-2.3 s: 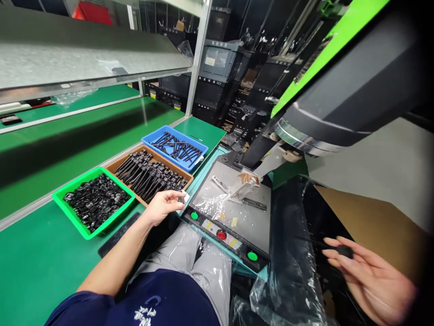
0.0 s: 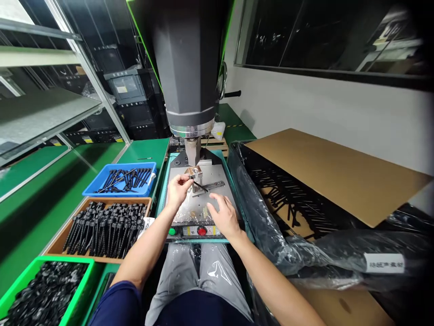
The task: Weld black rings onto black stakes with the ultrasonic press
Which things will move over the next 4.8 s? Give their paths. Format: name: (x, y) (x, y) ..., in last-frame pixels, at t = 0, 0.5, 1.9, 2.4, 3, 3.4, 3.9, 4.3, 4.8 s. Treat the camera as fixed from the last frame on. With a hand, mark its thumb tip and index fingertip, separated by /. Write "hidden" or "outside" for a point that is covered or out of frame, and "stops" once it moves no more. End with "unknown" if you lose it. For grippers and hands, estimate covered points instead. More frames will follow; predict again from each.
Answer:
black plastic stake: (199, 185) (195, 176) stops
small black ring: (191, 179) (195, 169) (195, 170) (195, 170) (195, 170) (195, 170) (195, 170) hidden hidden
clear plastic film sheet: (199, 243) (199, 243) (197, 227) (196, 211) (196, 191) (196, 192) (195, 195) (194, 199) (194, 200)
left hand: (194, 181)/(190, 180) (195, 171)/(196, 170) (189, 202)/(186, 200) (180, 189)/(174, 187) (180, 163)/(174, 166) (181, 163)/(176, 166) (179, 165)/(175, 168) (176, 171)/(176, 168) (178, 179)/(179, 176)
right hand: (209, 204)/(207, 196) (218, 224)/(213, 217) (204, 198)/(209, 197) (209, 179)/(217, 176) (211, 164)/(216, 162) (209, 167)/(213, 166) (217, 167)/(218, 166) (195, 181)/(190, 172) (193, 182)/(189, 170)

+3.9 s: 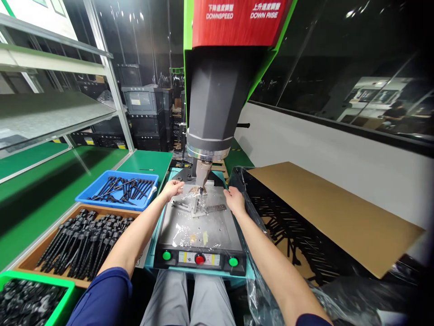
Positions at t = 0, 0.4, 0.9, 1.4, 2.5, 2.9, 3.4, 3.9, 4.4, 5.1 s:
clear plastic film sheet: (197, 216) (195, 221) (196, 222) (195, 221) (197, 223) (197, 224) (197, 225) (197, 225) (197, 225) (199, 235)
left hand: (185, 182)/(180, 184) (183, 188)/(182, 185) (184, 197)/(184, 194) (179, 208)/(179, 205) (199, 195)/(201, 188) (201, 196)/(202, 189) (191, 199)/(191, 191) (160, 257)/(155, 246) (163, 254)/(159, 242) (173, 269)/(168, 265)
right hand: (223, 189)/(224, 189) (200, 201)/(196, 191) (198, 202)/(195, 189) (198, 205)/(195, 190) (199, 206)/(197, 190) (215, 208)/(214, 200) (227, 225)/(224, 216) (236, 262)/(245, 251) (235, 261)/(244, 249) (227, 275)/(231, 271)

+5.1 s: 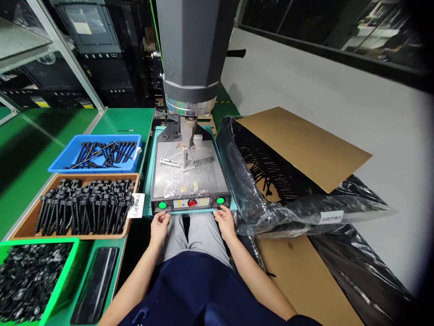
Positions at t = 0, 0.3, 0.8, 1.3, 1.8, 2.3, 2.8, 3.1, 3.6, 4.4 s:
black plastic stake: (186, 156) (186, 156) (186, 156) (186, 156) (186, 156) (186, 156) (184, 150) (188, 165) (167, 210) (25, 225)
small black ring: hidden hidden hidden (188, 146) (188, 146) (188, 146) (186, 145) (195, 166) (178, 198) hidden
clear plastic film sheet: (190, 186) (189, 189) (191, 200) (188, 213) (187, 216) (183, 215) (181, 218) stops
left hand: (170, 214)/(166, 213) (170, 218)/(168, 218) (165, 225)/(167, 226) (171, 235)/(169, 235) (173, 245)/(169, 251) (168, 243)/(163, 239) (160, 247)/(157, 235) (166, 231)/(167, 221) (170, 217)/(175, 210) (38, 227)/(43, 224)
right hand: (215, 210)/(218, 207) (215, 213)/(217, 216) (216, 224)/(218, 226) (217, 239)/(218, 241) (215, 240)/(218, 239) (205, 177)/(206, 171) (185, 145)/(184, 143) (184, 168)/(187, 162) (175, 205)/(173, 191) (160, 223)/(159, 207)

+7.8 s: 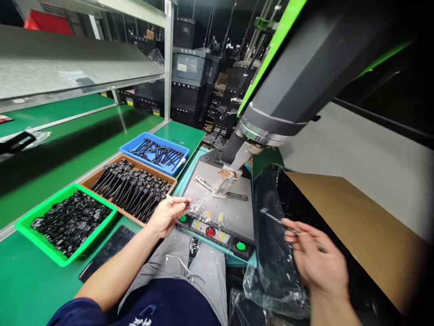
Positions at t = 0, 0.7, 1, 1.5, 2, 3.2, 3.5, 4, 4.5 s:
clear plastic film sheet: (195, 237) (195, 237) (195, 237) (195, 237) (195, 237) (195, 237) (195, 237) (195, 237) (202, 226)
black plastic stake: (293, 230) (214, 224) (213, 225) (216, 225) (224, 219) (228, 178) stops
small black ring: (187, 204) (207, 214) (210, 215) (215, 215) (223, 210) (233, 171) stops
left hand: (186, 205)/(186, 200) (206, 215)/(204, 210) (208, 218)/(207, 212) (212, 218)/(213, 213) (223, 216)/(223, 208) (233, 172)/(234, 172) (233, 173)/(235, 173) (202, 183)/(202, 181) (216, 198)/(216, 190)
right hand: (300, 228)/(295, 223) (228, 233)/(228, 227) (225, 234)/(225, 229) (230, 234)/(231, 229) (239, 231)/(239, 227) (246, 249)/(241, 238) (242, 249)/(236, 239) (238, 210)/(238, 206) (232, 211)/(234, 202)

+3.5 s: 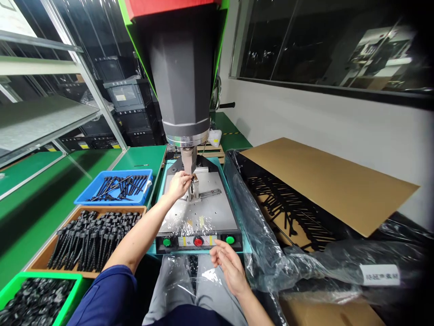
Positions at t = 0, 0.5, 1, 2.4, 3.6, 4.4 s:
clear plastic film sheet: (195, 251) (195, 251) (195, 241) (189, 203) (191, 205) (190, 208)
left hand: (191, 180)/(194, 178) (171, 200)/(171, 198) (190, 208)/(189, 200) (183, 171)/(178, 173) (194, 190)/(196, 178) (190, 192)/(191, 178)
right hand: (219, 251)/(215, 242) (213, 210)/(212, 205) (210, 213)/(208, 203) (195, 171)/(199, 169) (200, 173)/(195, 168) (195, 185)/(191, 176)

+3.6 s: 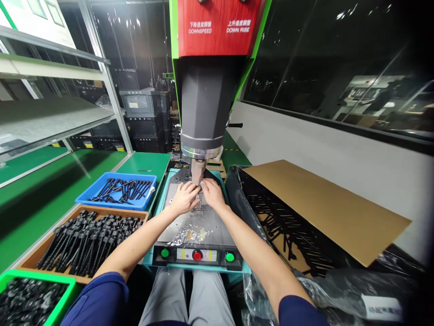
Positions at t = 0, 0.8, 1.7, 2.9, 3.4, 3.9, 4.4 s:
left hand: (199, 201)/(202, 188) (195, 201)/(196, 188) (182, 204)/(181, 196) (172, 205)/(172, 201) (171, 218)/(170, 213) (165, 250)/(169, 257) (162, 264)/(166, 274)
right hand: (206, 184)/(202, 179) (200, 196)/(197, 186) (199, 195)/(197, 185) (214, 217)/(220, 207) (235, 242)/(236, 240) (225, 260)/(225, 264) (230, 267)/(230, 271)

